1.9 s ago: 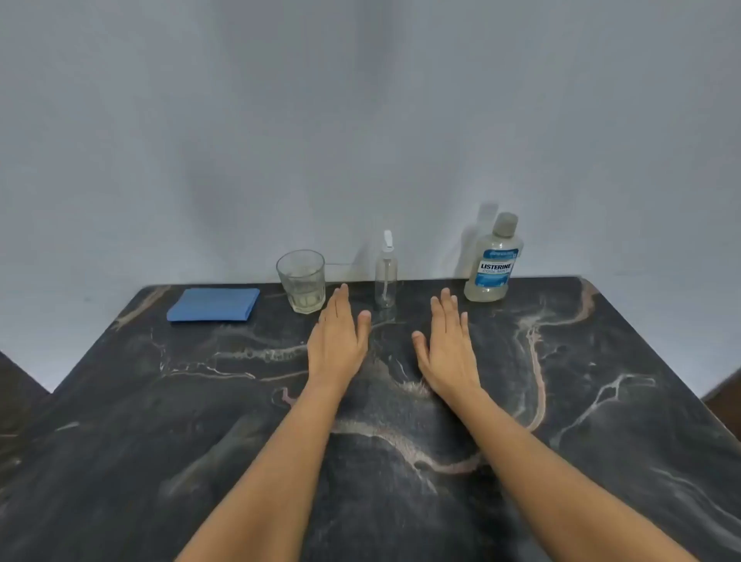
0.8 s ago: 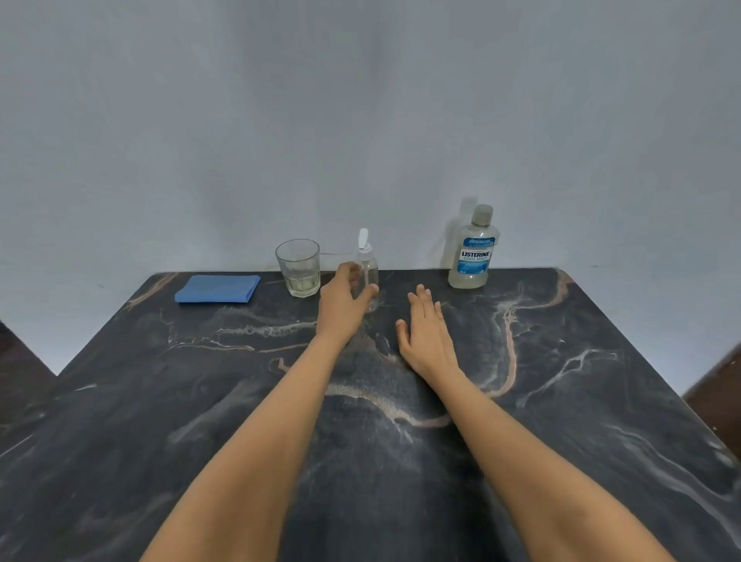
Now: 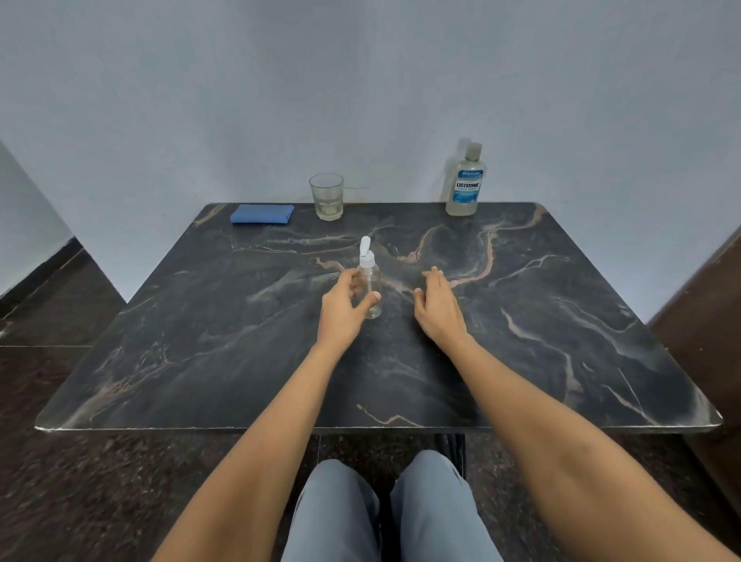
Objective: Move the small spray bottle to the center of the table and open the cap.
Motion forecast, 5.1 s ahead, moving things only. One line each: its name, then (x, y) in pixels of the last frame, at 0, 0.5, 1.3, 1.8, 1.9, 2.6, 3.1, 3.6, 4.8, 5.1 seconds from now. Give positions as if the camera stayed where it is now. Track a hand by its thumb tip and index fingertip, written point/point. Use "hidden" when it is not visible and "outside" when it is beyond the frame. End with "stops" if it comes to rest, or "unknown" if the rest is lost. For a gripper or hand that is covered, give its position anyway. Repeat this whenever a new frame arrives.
small clear spray bottle: (369, 291) (368, 294) (368, 294) (368, 294) (368, 294) (368, 294) (368, 294) (363, 307) stops
white pump nozzle with tube: (366, 255) (367, 260) (367, 260) (367, 260) (367, 260) (367, 260) (367, 260) (365, 271) (360, 267) (422, 203)
Listerine bottle: (465, 188) (465, 188) (465, 188) (470, 190) (474, 193) (513, 287) (506, 294) stops
translucent white Listerine cap: (474, 151) (474, 151) (474, 151) (476, 156) (484, 157) (525, 239) stops
left hand: (379, 294)/(364, 276) (374, 313)/(345, 312) (443, 277)/(434, 261) (440, 273)/(434, 262) (439, 273)/(434, 263) (404, 320)/(403, 314) (380, 309)/(340, 281) (373, 312)/(358, 291) stops
right hand: (421, 290)/(425, 275) (425, 288)/(435, 272) (472, 212)/(493, 193) (467, 202)/(476, 192) (470, 208)/(479, 195) (500, 302)/(506, 273) (513, 324)/(535, 304) (352, 285)/(371, 268) (353, 273)/(354, 259) (415, 208)/(425, 202)

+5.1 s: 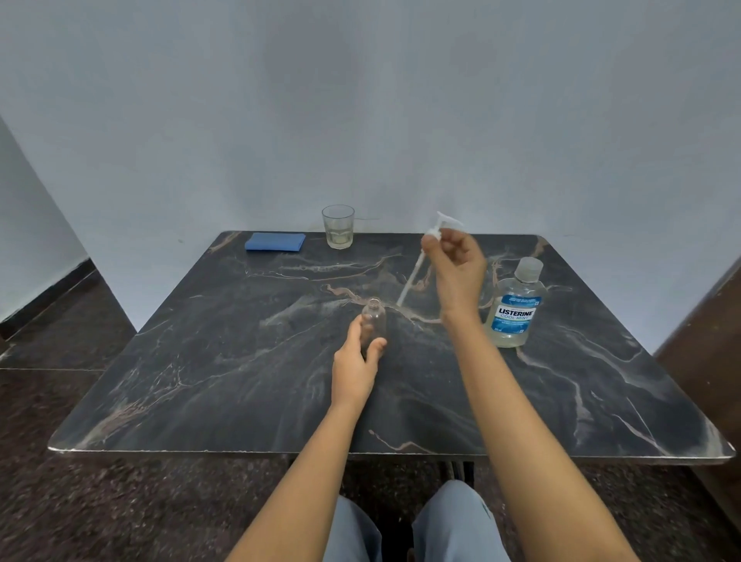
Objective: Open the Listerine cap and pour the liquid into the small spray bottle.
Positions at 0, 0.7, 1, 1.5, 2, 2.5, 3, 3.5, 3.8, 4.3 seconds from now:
white pump nozzle with tube: (434, 234) (425, 332) (419, 337) stops
Listerine bottle: (514, 313) (514, 313) (514, 313) (516, 329) (504, 332) (502, 334) (501, 334) (503, 336) (505, 336) (513, 344)
translucent white Listerine cap: (528, 269) (528, 269) (528, 269) (520, 271) hidden hidden hidden (520, 290) (528, 279) (545, 353)
left hand: (381, 339)/(368, 313) (383, 343)/(360, 318) (381, 336)/(350, 319) (511, 341)/(483, 304) (502, 346)/(498, 320) (502, 345)/(490, 330) (501, 345)/(496, 330) (501, 350)/(500, 333) (503, 353)/(500, 333) (503, 352)/(470, 312)
right hand: (428, 238)/(437, 233) (409, 335)/(436, 330) (494, 266)/(508, 263) (497, 276)/(518, 281) (497, 262)/(517, 290) (476, 261)/(513, 289) (492, 267)/(517, 288) (503, 293)/(482, 278) (523, 282)/(501, 280) (535, 358)/(549, 353)

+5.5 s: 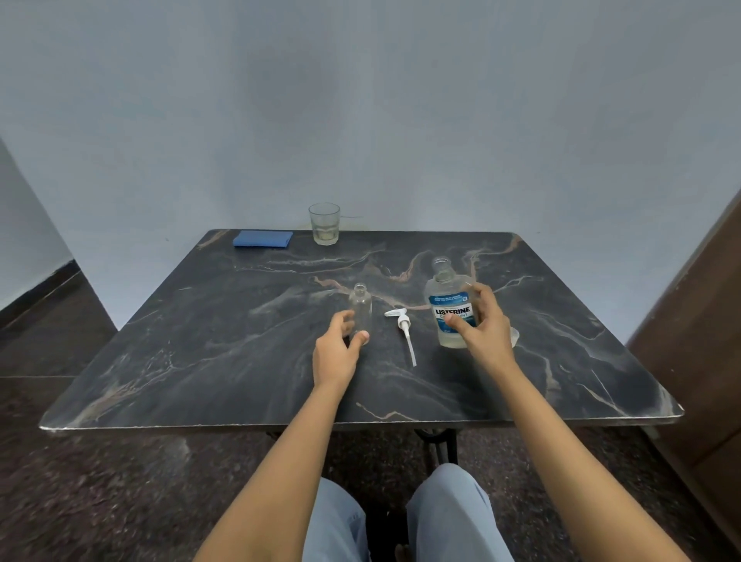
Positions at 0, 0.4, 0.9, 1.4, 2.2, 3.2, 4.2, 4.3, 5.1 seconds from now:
Listerine bottle: (452, 309) (414, 308) (412, 302) (411, 297) (410, 291) stops
right hand: (445, 318)/(460, 290) (416, 320)/(415, 283) (418, 315)/(413, 279) (416, 309)/(409, 272) (417, 298)/(406, 260) (419, 292)/(404, 257) stops

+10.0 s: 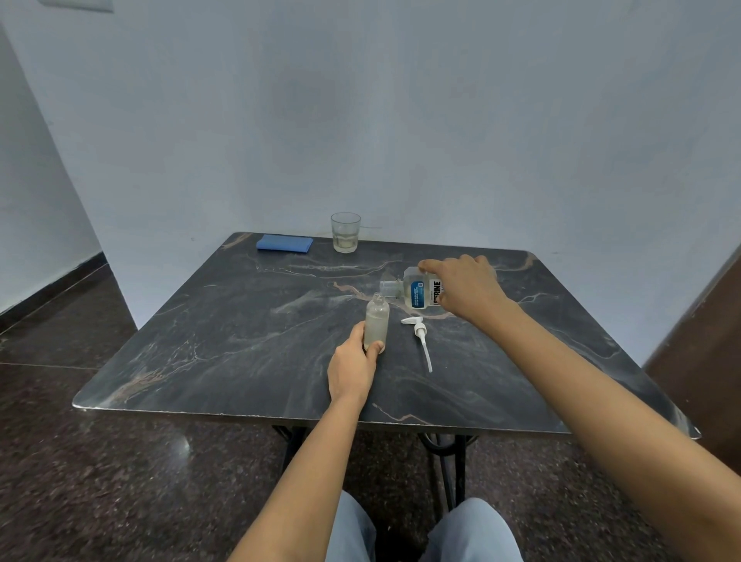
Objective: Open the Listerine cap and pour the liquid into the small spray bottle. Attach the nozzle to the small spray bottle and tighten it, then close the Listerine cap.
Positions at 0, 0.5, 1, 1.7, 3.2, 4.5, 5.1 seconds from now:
white pump nozzle with tube: (420, 330) (420, 330) (420, 330) (420, 330) (420, 330) (425, 230) (383, 267)
Listerine bottle: (427, 289) (426, 288) (426, 288) (426, 288) (476, 315) stops
right hand: (442, 285)/(422, 261) (442, 285)/(421, 259) (439, 285)/(421, 258) (438, 287)/(421, 259) (468, 321)/(489, 301) (424, 236)/(436, 232) (379, 275)/(385, 261)

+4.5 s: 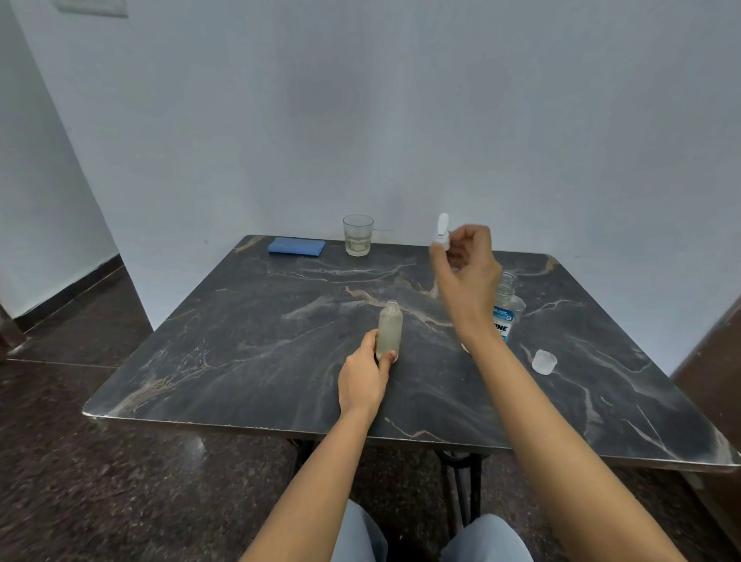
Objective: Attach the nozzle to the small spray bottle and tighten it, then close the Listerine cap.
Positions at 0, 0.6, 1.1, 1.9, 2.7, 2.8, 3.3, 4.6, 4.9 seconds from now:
white pump nozzle with tube: (441, 238) (396, 276) (394, 288) (393, 298) stops
right hand: (439, 243)/(453, 239) (392, 283)/(398, 268) (392, 297)/(393, 282) (398, 302)/(397, 294) (391, 306)/(392, 295) (389, 306)/(394, 299) (401, 305)/(401, 291) (392, 304)/(381, 298) (391, 304)/(384, 295)

